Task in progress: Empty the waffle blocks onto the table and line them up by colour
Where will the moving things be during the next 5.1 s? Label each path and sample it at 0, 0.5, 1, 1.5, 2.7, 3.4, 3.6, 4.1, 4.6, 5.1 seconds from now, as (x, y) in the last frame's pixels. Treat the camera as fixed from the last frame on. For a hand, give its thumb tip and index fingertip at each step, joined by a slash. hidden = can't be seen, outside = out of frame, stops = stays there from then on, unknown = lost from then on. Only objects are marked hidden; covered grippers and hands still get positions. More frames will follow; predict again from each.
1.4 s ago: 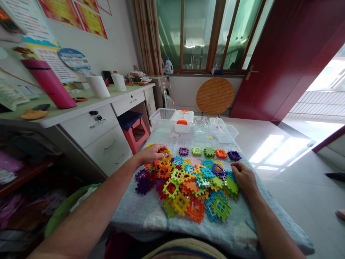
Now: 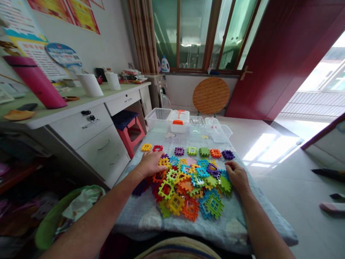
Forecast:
yellow waffle block: (164, 163) (168, 153) (167, 158) (166, 161) (166, 159) (166, 158) (156, 147) (145, 144) (147, 146) (148, 146)
left hand: (167, 167)/(164, 156) (169, 159)/(171, 152) (164, 160)/(172, 153) (166, 168)/(171, 155) (170, 163)/(161, 156) (168, 162)/(163, 157) (158, 151)/(155, 145) (146, 149)/(145, 143) (145, 152)/(151, 143) (144, 151)/(151, 146)

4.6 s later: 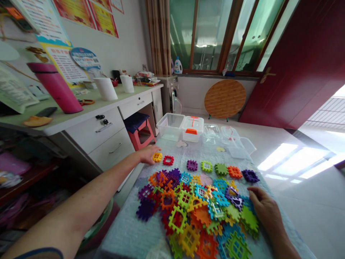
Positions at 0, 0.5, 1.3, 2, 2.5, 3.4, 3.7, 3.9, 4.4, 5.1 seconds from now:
green waffle block: hidden hidden hidden hidden hidden hidden (229, 212) (226, 210) (233, 195) (235, 187)
left hand: (155, 163)/(161, 152) (154, 162)/(161, 156) (148, 175)/(145, 169) (152, 179)/(152, 176) (152, 179)/(151, 177) (153, 180)/(152, 178) stops
right hand: (249, 192)/(248, 190) (249, 191)/(247, 190) (253, 191)/(250, 189) (251, 192)/(248, 190) (257, 191)/(253, 189) (226, 216)/(219, 191) (222, 220)/(214, 196) (222, 220)/(216, 210) (236, 192)/(231, 190) (233, 193)/(229, 178)

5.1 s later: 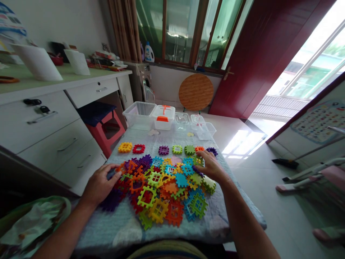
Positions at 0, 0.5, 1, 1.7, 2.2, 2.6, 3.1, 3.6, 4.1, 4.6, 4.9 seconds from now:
green waffle block: (198, 161) (189, 148) stops
light blue waffle block: (182, 180) (182, 180) (182, 180) (182, 180) (181, 179) (180, 166) (151, 143) (149, 149) stops
right hand: (197, 166)/(194, 155) (193, 152)/(187, 144) (192, 153)/(187, 142) (188, 182)/(181, 167) (184, 187)/(176, 175) (182, 173)/(178, 163) (150, 148)/(151, 141) (148, 156)/(150, 147) (151, 152)/(151, 144) (149, 155)/(150, 147) (156, 139)/(157, 134)

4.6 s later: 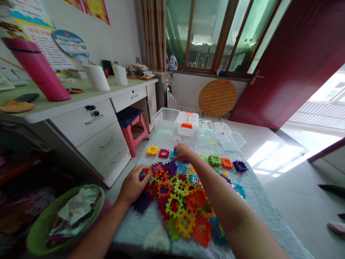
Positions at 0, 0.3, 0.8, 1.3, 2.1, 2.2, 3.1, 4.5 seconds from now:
yellow waffle block: hidden (207, 181) (207, 181) (207, 181) (207, 184) (206, 184) (208, 182) (150, 149)
right hand: (173, 161)/(174, 153) (181, 146)/(182, 141) (217, 174)/(215, 166) (215, 179)/(211, 174) (213, 190)/(204, 176) (215, 194)/(203, 180) (208, 192)/(204, 180) (148, 154)/(152, 147)

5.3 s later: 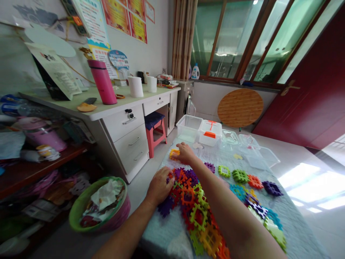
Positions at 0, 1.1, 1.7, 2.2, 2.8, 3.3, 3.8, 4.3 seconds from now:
yellow waffle block: hidden (217, 185) (217, 185) (217, 182) (245, 188) (251, 212) stops
right hand: (173, 157)/(176, 149) (231, 204)/(225, 197) (230, 196)/(223, 191) (221, 184)/(214, 183) (251, 189)/(249, 189) (254, 222)/(250, 202) (268, 224)/(254, 205) (251, 213)/(245, 201)

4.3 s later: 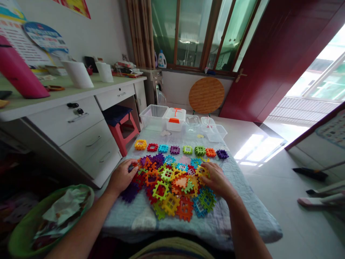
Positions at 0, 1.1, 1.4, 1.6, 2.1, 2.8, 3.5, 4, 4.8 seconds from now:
yellow waffle block: (202, 172) (202, 176) (196, 172) (195, 168) (196, 165) (196, 164) (196, 164) (196, 165) (194, 159)
right hand: (203, 175)/(200, 168) (203, 183)/(198, 173) (198, 171)/(199, 177) (197, 166)/(199, 172) (198, 161)/(196, 165) (197, 161)/(194, 155) (198, 168)/(194, 157) (196, 169)/(194, 157) (193, 163)/(191, 150)

